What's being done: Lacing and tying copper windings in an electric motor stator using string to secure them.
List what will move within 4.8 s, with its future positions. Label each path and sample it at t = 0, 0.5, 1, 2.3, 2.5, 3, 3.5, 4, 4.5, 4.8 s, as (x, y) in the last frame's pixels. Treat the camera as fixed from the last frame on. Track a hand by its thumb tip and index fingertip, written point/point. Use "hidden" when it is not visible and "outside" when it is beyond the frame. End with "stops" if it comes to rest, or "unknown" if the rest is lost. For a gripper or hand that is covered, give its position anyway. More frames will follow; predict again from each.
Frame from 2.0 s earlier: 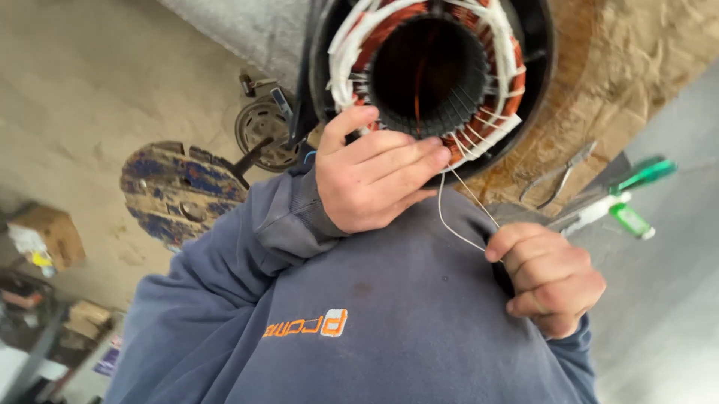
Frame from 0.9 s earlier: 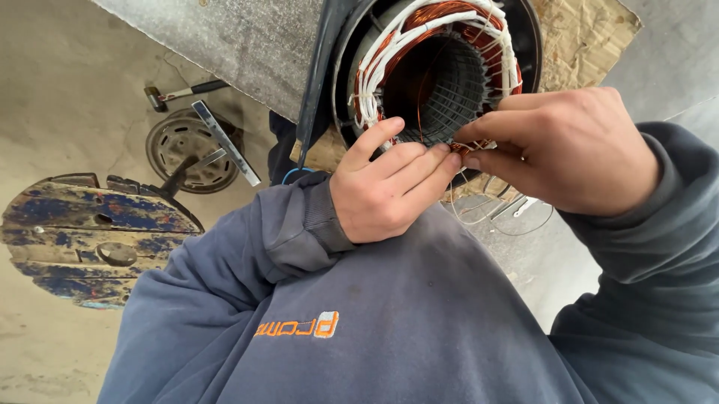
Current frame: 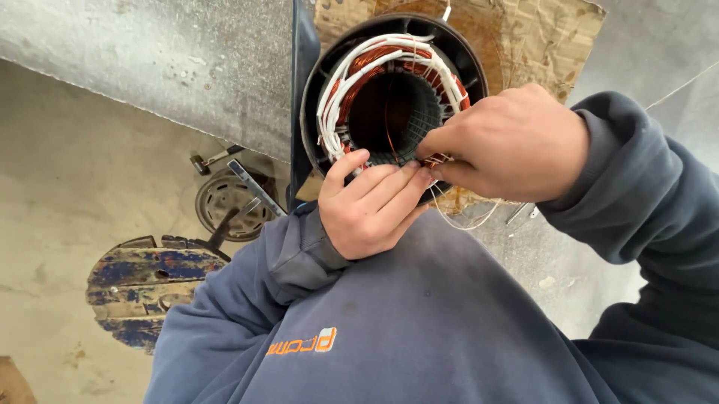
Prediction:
white lacing string: (461, 219) (458, 209) (468, 202) (504, 219) (468, 195) (482, 188) (458, 222) (471, 222) (477, 233) (507, 230)
motor stator with copper windings in black housing: (395, 112) (394, 107) (400, 105) (398, 114) (398, 112) (399, 113) (404, 115) (408, 127) (429, 133) (462, 139)
left hand: (420, 195)/(426, 167) (421, 194)/(427, 166) (424, 198)/(432, 167) (419, 203)/(430, 172) (419, 200)/(428, 169) (422, 201)/(429, 171) (423, 202)/(432, 174) (421, 210)/(432, 179) (447, 216)/(434, 177) (464, 213)/(448, 172)
right hand: (440, 169)/(430, 152) (438, 153)/(453, 143) (465, 184)/(470, 150) (538, 198)/(549, 163) (489, 192)/(513, 177) (515, 180)/(522, 179) (471, 181)/(472, 202) (498, 281)/(505, 284) (497, 314)/(497, 306) (527, 299)/(524, 296)

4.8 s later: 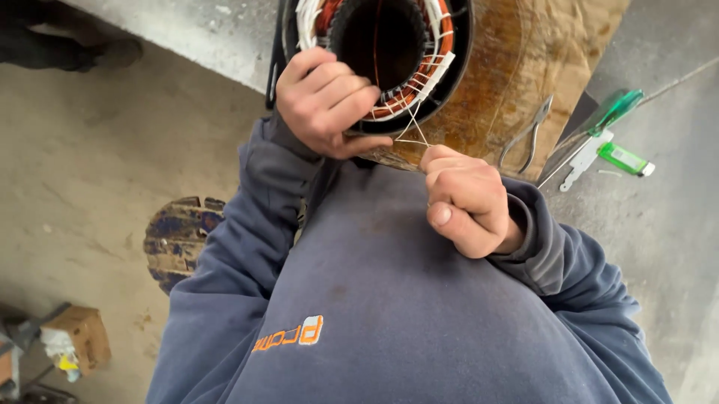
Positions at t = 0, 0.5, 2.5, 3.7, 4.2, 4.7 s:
white lacing string: (416, 137) (424, 149) (371, 113) (415, 167) (457, 219) (434, 156)
motor stator with copper windings in black housing: (377, 43) (392, 36) (386, 75) (389, 72) (394, 70) (402, 65)
left hand: (391, 133)/(369, 84) (390, 143)/(372, 85) (393, 104)/(389, 67) (392, 153)/(403, 132) (395, 153)/(404, 135) (406, 151)/(419, 132)
right hand: (431, 213)/(443, 218) (457, 223)/(469, 223) (374, 166)/(394, 167) (428, 262)/(447, 252) (513, 295)/(505, 279) (459, 162)/(468, 143)

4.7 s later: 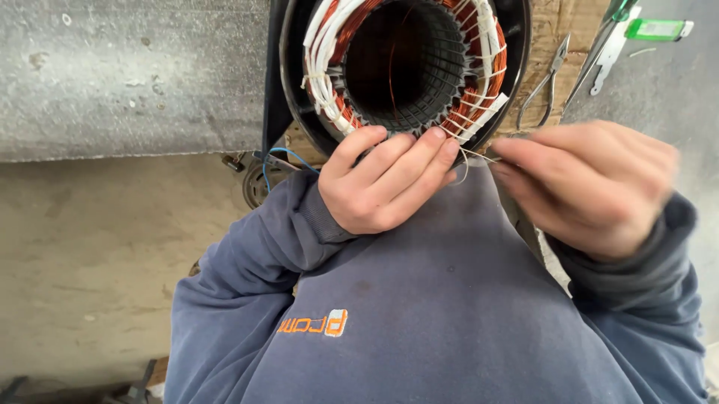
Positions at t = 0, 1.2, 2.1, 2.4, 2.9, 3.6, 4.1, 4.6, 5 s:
white lacing string: (472, 159) (487, 152) (478, 153) (507, 182) (551, 193) (534, 166) (520, 131) (493, 129) (505, 162)
motor stator with copper windings in black housing: (404, 62) (409, 55) (397, 53) (404, 59) (400, 62) (406, 63) (415, 61) (414, 46) (410, 50)
left hand: (436, 162)/(448, 140) (431, 153)/(440, 134) (444, 159)/(454, 140) (439, 165)/(453, 141) (436, 168)/(445, 153) (440, 168)/(453, 153) (449, 163)/(461, 141) (453, 156)/(449, 151) (445, 139)/(448, 120)
right hand: (503, 159)/(513, 138) (513, 143)/(526, 125) (488, 180)/(491, 115) (558, 225)/(547, 205) (705, 308)/(633, 268) (636, 272)/(572, 215) (557, 172)/(586, 149) (565, 129)/(480, 144) (638, 279)/(595, 269)

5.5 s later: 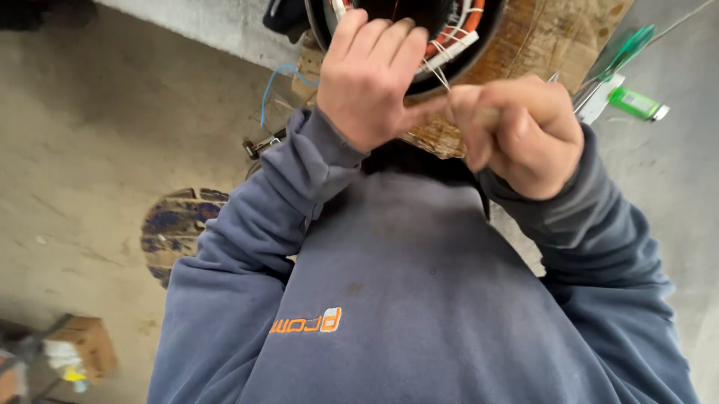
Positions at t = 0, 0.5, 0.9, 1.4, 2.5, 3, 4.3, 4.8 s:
white lacing string: (444, 83) (378, 58) (366, 62) (380, 65) (409, 73) (377, 96) (346, 92) (342, 111)
motor stator with copper windings in black housing: (404, 20) (389, 5) outside outside outside outside outside outside
left hand: (451, 92)/(423, 23) (396, 43)/(381, 5) (411, 28)/outside (414, 28)/outside (417, 43)/(365, 13) (401, 73)/(355, 28) (336, 87)/(316, 47) (338, 95)/(319, 53)
right hand: (514, 119)/(481, 164) (416, 52)/(426, 88) (403, 95)/(421, 112) (486, 36)/(482, 62) (491, 17)/(512, 66) (443, 131)/(467, 148) (365, 98)/(357, 71) (352, 69)/(353, 72)

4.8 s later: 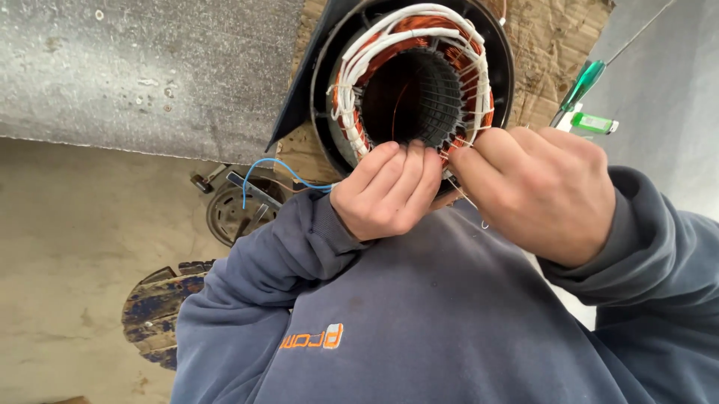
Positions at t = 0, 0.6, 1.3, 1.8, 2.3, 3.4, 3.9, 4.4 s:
white lacing string: (466, 196) (479, 185) (495, 209) (505, 245) (529, 195) (497, 263) (510, 258) (486, 240)
motor stator with copper windings in black housing: (411, 95) (417, 98) (413, 104) (413, 104) (413, 109) (419, 99) (428, 93) (436, 111)
left hand: (451, 179)/(428, 145) (452, 181)/(430, 147) (448, 183)/(430, 152) (451, 184)/(432, 152) (449, 188)/(433, 158) (458, 180)/(432, 144) (459, 156)/(436, 124) (444, 185)/(467, 155)
right hand: (471, 158)/(471, 161) (476, 181)/(484, 156) (641, 281)/(601, 259) (644, 339)/(642, 333) (641, 255)/(625, 230) (634, 282)/(540, 276) (600, 306)/(550, 281) (630, 340)/(562, 298)

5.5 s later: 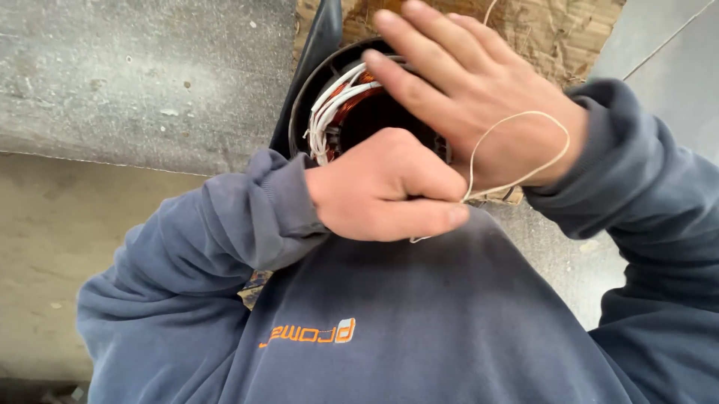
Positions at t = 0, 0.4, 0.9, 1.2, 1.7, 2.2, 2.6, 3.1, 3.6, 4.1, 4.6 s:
white lacing string: (511, 151) (484, 109) (465, 108) (464, 108) (486, 202) (509, 211) (513, 197) (537, 226) (472, 192) (453, 197) (452, 214)
motor stator with copper windings in black housing: (382, 121) (349, 106) (351, 111) (354, 111) (405, 111) (417, 106) (420, 109) (414, 109) (414, 109) (365, 105) (362, 109)
left hand: (458, 211)/(413, 213) (458, 188)/(426, 199) (461, 180)/(425, 192) (458, 183)/(421, 198) (473, 250)/(435, 242) (476, 256)/(458, 252) (496, 247)/(464, 247) (494, 224)/(455, 228) (475, 224)/(453, 220) (415, 176)/(399, 125) (413, 183)/(391, 146)
right hand: (421, 159)/(382, 52) (392, 126)/(337, 38) (387, 117)/(348, 37) (392, 146)/(336, 37) (409, 167)/(389, 104) (414, 190)/(405, 179) (429, 197)/(423, 182) (670, 299)/(626, 308) (483, 246)/(503, 215) (569, 176)/(524, 179) (589, 208)/(544, 228)

